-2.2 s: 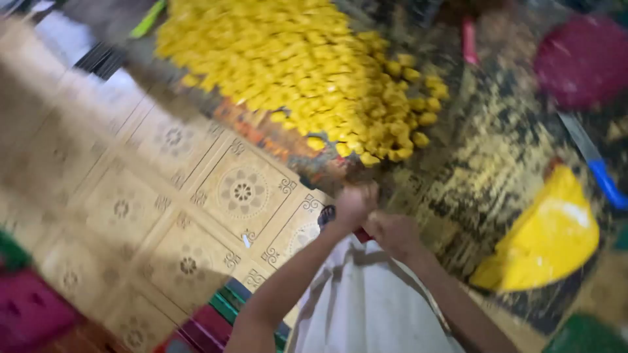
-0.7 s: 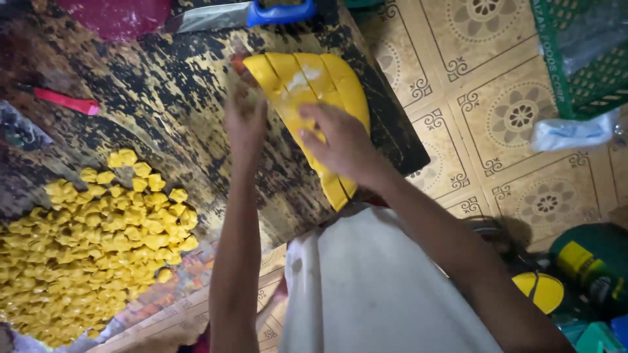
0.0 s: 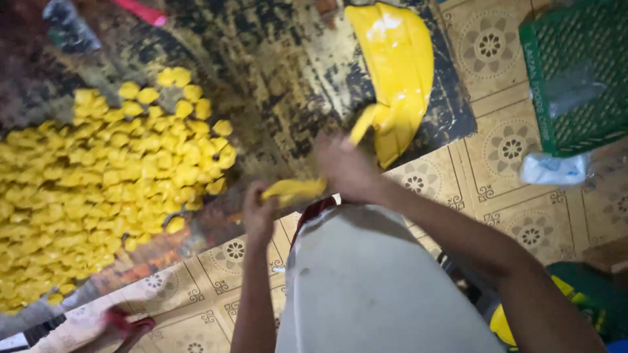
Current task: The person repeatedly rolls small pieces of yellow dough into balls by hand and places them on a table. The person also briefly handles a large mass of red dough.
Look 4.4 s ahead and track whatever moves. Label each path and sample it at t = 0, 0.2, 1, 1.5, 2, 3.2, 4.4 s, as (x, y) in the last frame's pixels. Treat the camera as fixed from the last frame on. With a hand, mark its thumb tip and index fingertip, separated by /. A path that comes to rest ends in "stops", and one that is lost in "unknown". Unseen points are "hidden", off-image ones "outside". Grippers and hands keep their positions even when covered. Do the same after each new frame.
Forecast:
yellow dough strip: (329, 167) (312, 168) (315, 164) (268, 147) (271, 140) (272, 130) (272, 135)
left hand: (275, 195)/(268, 186) (251, 217)/(237, 205) (239, 241)/(235, 234) (229, 244)/(253, 237) (209, 257)/(221, 253) (253, 250)/(251, 241) (207, 228)/(224, 225)
right hand: (330, 167)/(322, 159) (314, 166)/(314, 159) (312, 178)/(323, 171) (233, 262)/(219, 240) (261, 255)/(261, 243) (263, 241)/(239, 235) (262, 261)/(265, 250)

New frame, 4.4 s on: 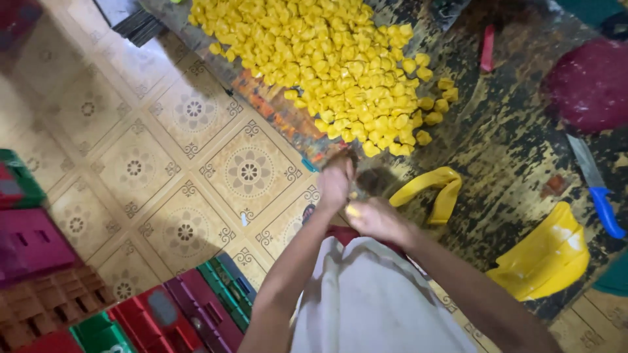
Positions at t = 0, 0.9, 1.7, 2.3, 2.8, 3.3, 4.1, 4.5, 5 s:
yellow dough strip: (430, 179) (434, 185) (422, 190) (419, 194) (420, 199) stops
left hand: (353, 159)/(350, 170) (355, 156)/(342, 140) (358, 164)/(342, 147) (361, 172)/(357, 187) (370, 204)/(371, 196) (368, 179)/(365, 200) (370, 172)/(367, 186) (375, 172)/(373, 159) (370, 157)/(362, 179)
right hand: (349, 216)/(354, 214) (352, 199)/(354, 174) (352, 197)/(356, 185) (356, 204)/(361, 208) (372, 209)/(373, 193) (378, 205)/(372, 194) (369, 199)/(374, 195) (369, 182)/(376, 159) (364, 202)/(369, 202)

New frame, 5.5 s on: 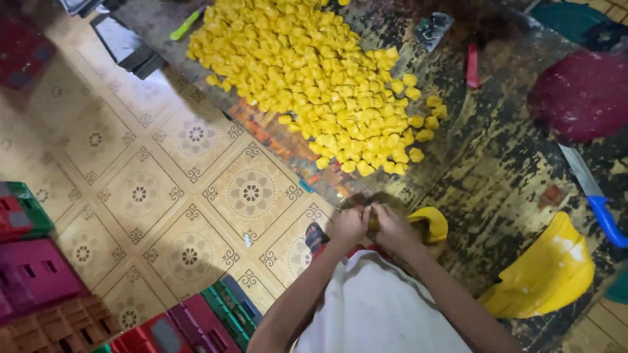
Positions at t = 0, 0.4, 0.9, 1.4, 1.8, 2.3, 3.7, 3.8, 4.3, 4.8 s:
yellow dough strip: (420, 216) (419, 221) (417, 222) (419, 223) (415, 224) (414, 228) (397, 224) (384, 213) (375, 223) (379, 213)
left hand: (368, 208)/(363, 221) (352, 162)/(338, 160) (370, 196)/(362, 212) (375, 216)/(372, 202) (365, 182)/(360, 202) (370, 206)/(365, 219) (380, 182)/(366, 158) (385, 206)/(379, 180) (371, 208)/(365, 217) (379, 173)/(358, 152)
right hand: (380, 232)/(371, 204) (354, 221)/(357, 216) (356, 216)/(365, 221) (365, 220)/(365, 207) (359, 223)/(366, 226) (366, 236)/(371, 203) (381, 197)/(385, 184) (367, 206)/(369, 181) (367, 239)/(377, 211) (367, 212)/(370, 206)

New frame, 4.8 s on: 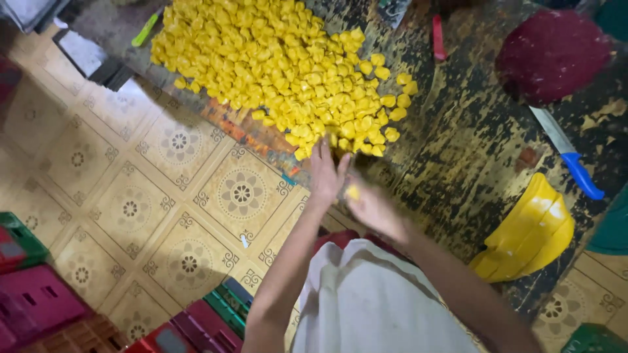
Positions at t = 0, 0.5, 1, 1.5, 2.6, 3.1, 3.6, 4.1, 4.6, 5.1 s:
yellow dough strip: (354, 194) (357, 206) (358, 184) (357, 205) (347, 208) (378, 215) (350, 204) (316, 168) (392, 229) hidden
left hand: (350, 155)/(327, 136) (355, 185)/(350, 203) (340, 157)/(321, 136) (359, 180)/(351, 202) (346, 152)/(340, 170) (374, 212)/(366, 217) (350, 183)/(344, 197) (302, 142)/(297, 138) (386, 239)/(385, 234) (504, 264)/(495, 259)
right hand: (343, 195)/(345, 189) (349, 215)/(354, 211) (339, 193)/(349, 169) (346, 201)/(353, 209) (343, 215)/(346, 209) (380, 232)/(375, 212) (347, 213)/(352, 213) (294, 181)/(311, 173) (398, 223)/(394, 228) (573, 267)/(575, 257)

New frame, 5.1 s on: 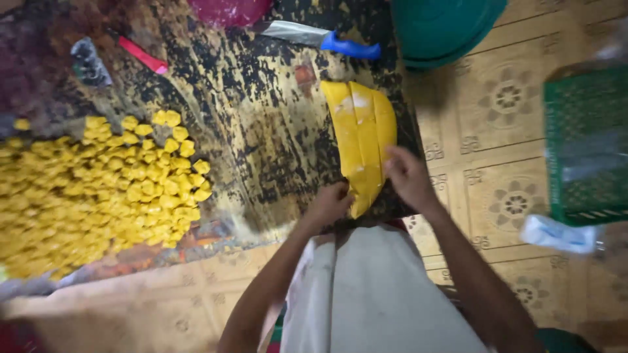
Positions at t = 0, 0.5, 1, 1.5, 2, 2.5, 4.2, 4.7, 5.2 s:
yellow dough strip: (347, 142) (350, 152) (282, 230) (273, 224) (285, 210) (269, 216) (292, 208) (302, 196) (301, 199)
left hand: (353, 196)/(351, 193) (347, 101)/(344, 83) (208, 269)/(204, 262) (251, 241)/(233, 235) (265, 257)/(245, 244) (226, 250)/(197, 244) (192, 254)/(182, 259) (235, 237)/(240, 241) (245, 247)/(236, 233)
right hand: (387, 162)/(386, 148) (365, 116)/(361, 94) (327, 202)/(332, 180) (314, 241)/(312, 227) (280, 245)/(260, 229) (245, 246)/(237, 226) (232, 256)/(212, 235) (250, 263)/(259, 262) (249, 260)/(238, 246)

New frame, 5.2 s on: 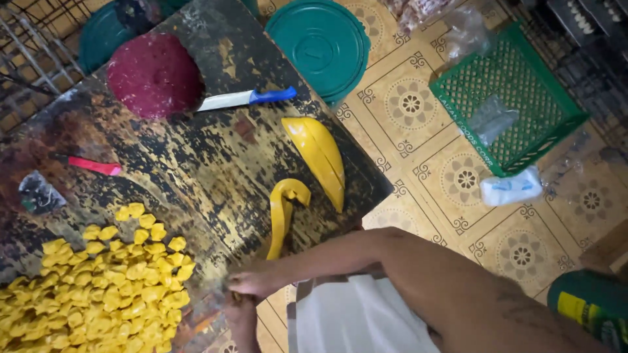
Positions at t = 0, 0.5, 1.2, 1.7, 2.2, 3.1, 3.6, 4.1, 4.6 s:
yellow dough strip: (279, 222) (277, 219) (272, 210) (268, 216) (257, 237) (254, 242) (272, 221) (265, 233) (267, 227)
left hand: (243, 290)/(229, 283) (199, 283)/(213, 293) (244, 277)/(245, 282) (248, 270)/(244, 265) (180, 290)/(192, 298) (173, 293)/(178, 295) (238, 267)/(259, 276) (222, 282)/(214, 277) (200, 273)/(222, 280)
right hand: (250, 297)/(234, 289) (240, 305)/(248, 303) (223, 299)/(247, 297) (253, 281)/(232, 278) (249, 319)/(245, 309) (235, 314)/(239, 301) (258, 284)/(254, 274) (244, 284)/(226, 274) (255, 290)/(263, 278)

